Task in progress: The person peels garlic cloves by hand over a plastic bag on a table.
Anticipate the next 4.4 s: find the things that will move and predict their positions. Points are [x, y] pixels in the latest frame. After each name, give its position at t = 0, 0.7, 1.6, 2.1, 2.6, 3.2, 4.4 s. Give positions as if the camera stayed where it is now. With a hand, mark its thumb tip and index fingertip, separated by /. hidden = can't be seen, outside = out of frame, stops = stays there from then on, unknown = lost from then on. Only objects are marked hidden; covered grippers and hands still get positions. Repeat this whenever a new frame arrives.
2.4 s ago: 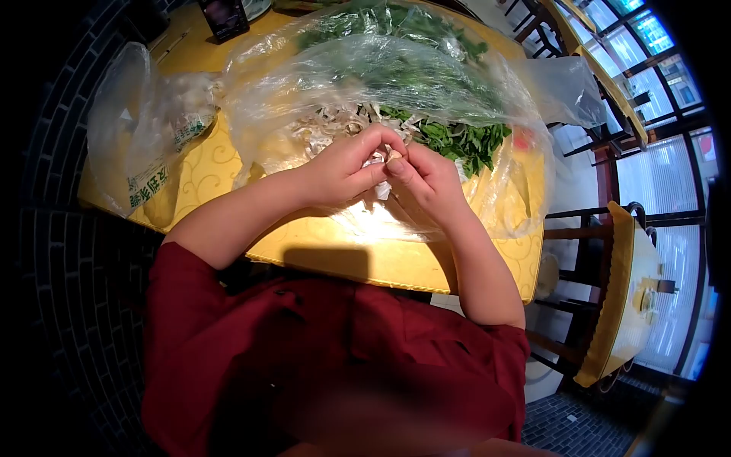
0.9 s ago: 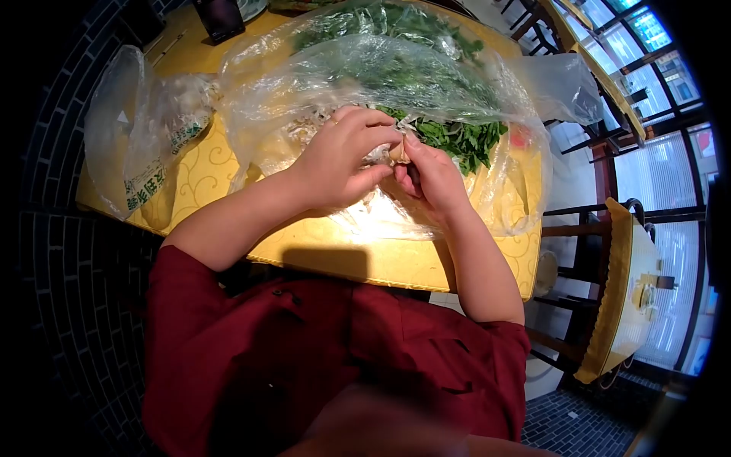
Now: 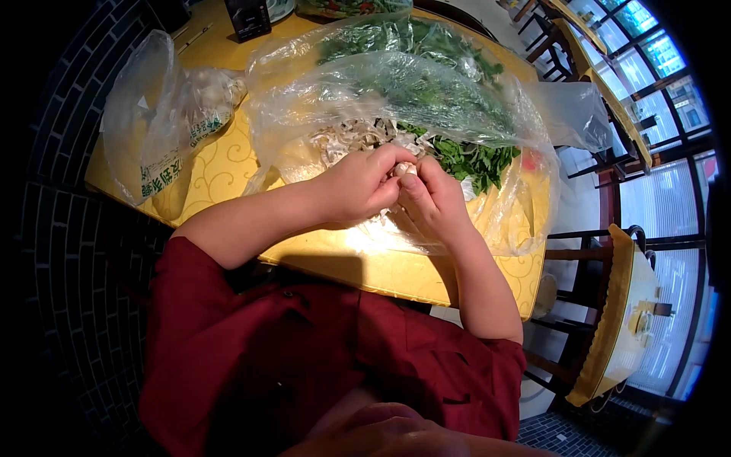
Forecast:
left hand: [398, 185]/[407, 161] [387, 145]/[390, 153] [403, 173]/[403, 174] [401, 174]/[404, 173] [387, 308]/[411, 343] [372, 402]/[357, 453] [359, 412]/[352, 437]
right hand: [402, 178]/[410, 178] [412, 175]/[412, 168] [404, 184]/[410, 158] [407, 181]/[416, 164] stops

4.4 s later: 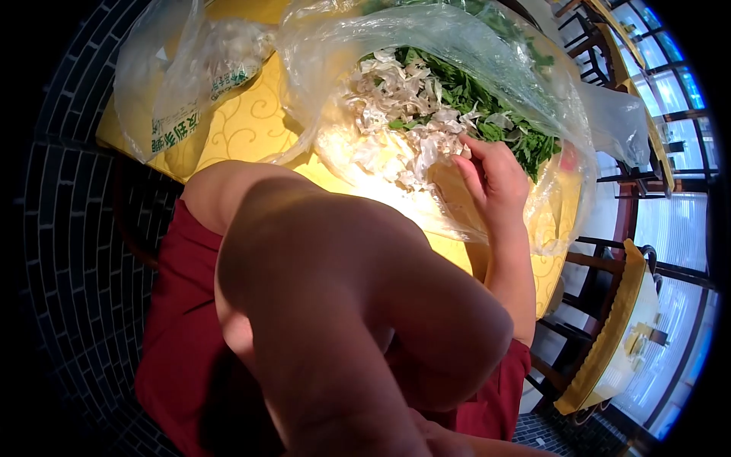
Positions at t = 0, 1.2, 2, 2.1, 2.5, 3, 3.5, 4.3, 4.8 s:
garlic clove: hidden [473, 150] [453, 160] [454, 157] [453, 159] [498, 135] [457, 144] [449, 149] [467, 144]
left hand: [401, 433]/outside [461, 145]/[457, 143] [447, 161]/[447, 156] [447, 163]/[447, 159] [444, 156]/[443, 157] [433, 129]/[435, 130] [447, 139]/[450, 131] [441, 140]/[440, 137] [428, 119]/[433, 113]
right hand: [455, 157]/[468, 142] [464, 158]/[478, 140] [450, 166]/[460, 156] [449, 168]/[459, 157] [450, 166]/[461, 153] [490, 140]/[484, 126] [455, 151]/[463, 136] [445, 156]/[457, 144] [466, 148]/[468, 135]

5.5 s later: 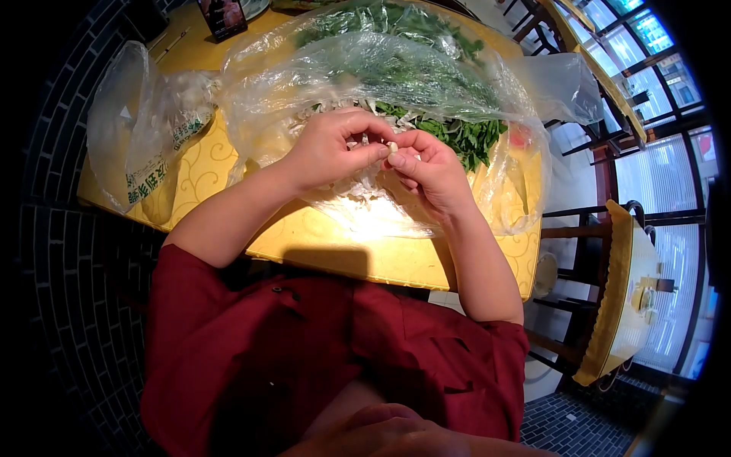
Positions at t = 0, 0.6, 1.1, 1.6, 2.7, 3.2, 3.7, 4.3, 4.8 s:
left hand: [381, 151]/[389, 137] [384, 155]/[384, 141] [383, 158]/[388, 145] [384, 152]/[384, 148] [383, 148]/[382, 147] [384, 156]/[377, 151] [375, 156]/[375, 149] [380, 153]/[383, 145] [383, 156]/[380, 151]
right hand: [396, 154]/[390, 143] [389, 165]/[389, 145] [388, 168]/[390, 151] [392, 162]/[396, 144] [391, 162]/[397, 146] [386, 165]/[392, 151] [381, 168]/[388, 155] [389, 162]/[391, 150] [389, 167]/[391, 154]

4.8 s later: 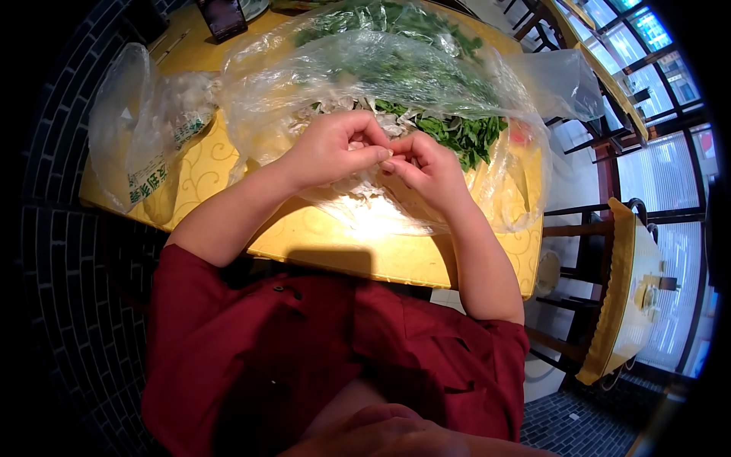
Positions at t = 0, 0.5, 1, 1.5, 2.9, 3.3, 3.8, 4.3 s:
garlic clove: [388, 154] [385, 158] [394, 145] [393, 151] [391, 150] [397, 141] [391, 142] [387, 146]
left hand: [382, 153]/[379, 148] [378, 157]/[378, 150] [377, 145]/[380, 136] [376, 148]/[380, 141] [373, 150]/[376, 139] [362, 133]/[362, 123] [363, 129]/[365, 122] [376, 147]/[385, 136]
right hand: [388, 164]/[391, 152] [382, 169]/[391, 156] [391, 156]/[394, 138] [392, 161]/[393, 143] [383, 160]/[386, 148] [400, 149]/[391, 135] [395, 149]/[383, 135] [387, 156]/[384, 143]

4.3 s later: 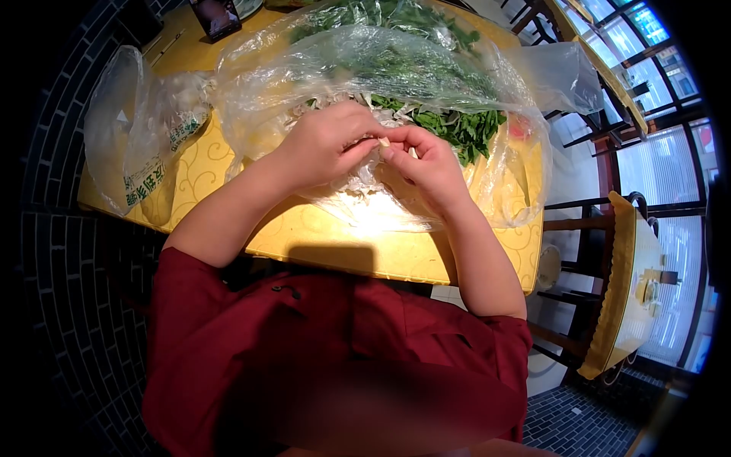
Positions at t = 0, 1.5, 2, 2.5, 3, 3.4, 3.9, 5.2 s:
left hand: [372, 143]/[382, 132] [365, 139]/[364, 130] [348, 116]/[351, 110] [376, 138]/[375, 124] [373, 136]/[373, 130] [361, 118]/[361, 113] [376, 138]/[378, 129] [377, 145]/[386, 134]
right hand: [384, 152]/[380, 139] [381, 154]/[378, 139] [393, 145]/[387, 128] [388, 146]/[394, 132] [383, 151]/[390, 135] [390, 147]/[391, 132] [386, 148]/[386, 131] [382, 154]/[388, 143]

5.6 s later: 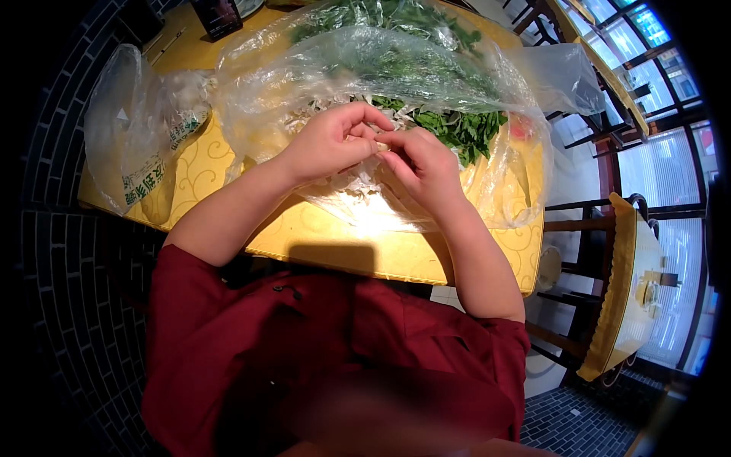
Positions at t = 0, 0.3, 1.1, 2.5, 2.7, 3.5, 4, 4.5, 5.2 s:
garlic clove: [382, 147] [383, 144] [388, 137] [377, 149] [381, 148] [382, 143] [394, 135] [401, 131] [383, 134]
left hand: [376, 143]/[388, 129] [376, 142]/[386, 126] [362, 139]/[359, 138] [368, 147]/[373, 134] [376, 149]/[376, 134] [372, 146]/[369, 140] [360, 132]/[355, 129] [365, 132]/[373, 118] [374, 141]/[387, 120]
right hand: [382, 155]/[385, 139] [384, 153]/[387, 138] [388, 146]/[390, 132] [382, 158]/[382, 145] [382, 156]/[382, 141] [385, 156]/[388, 140] [393, 142]/[393, 130] [416, 129]/[404, 125] [391, 138]/[389, 141]

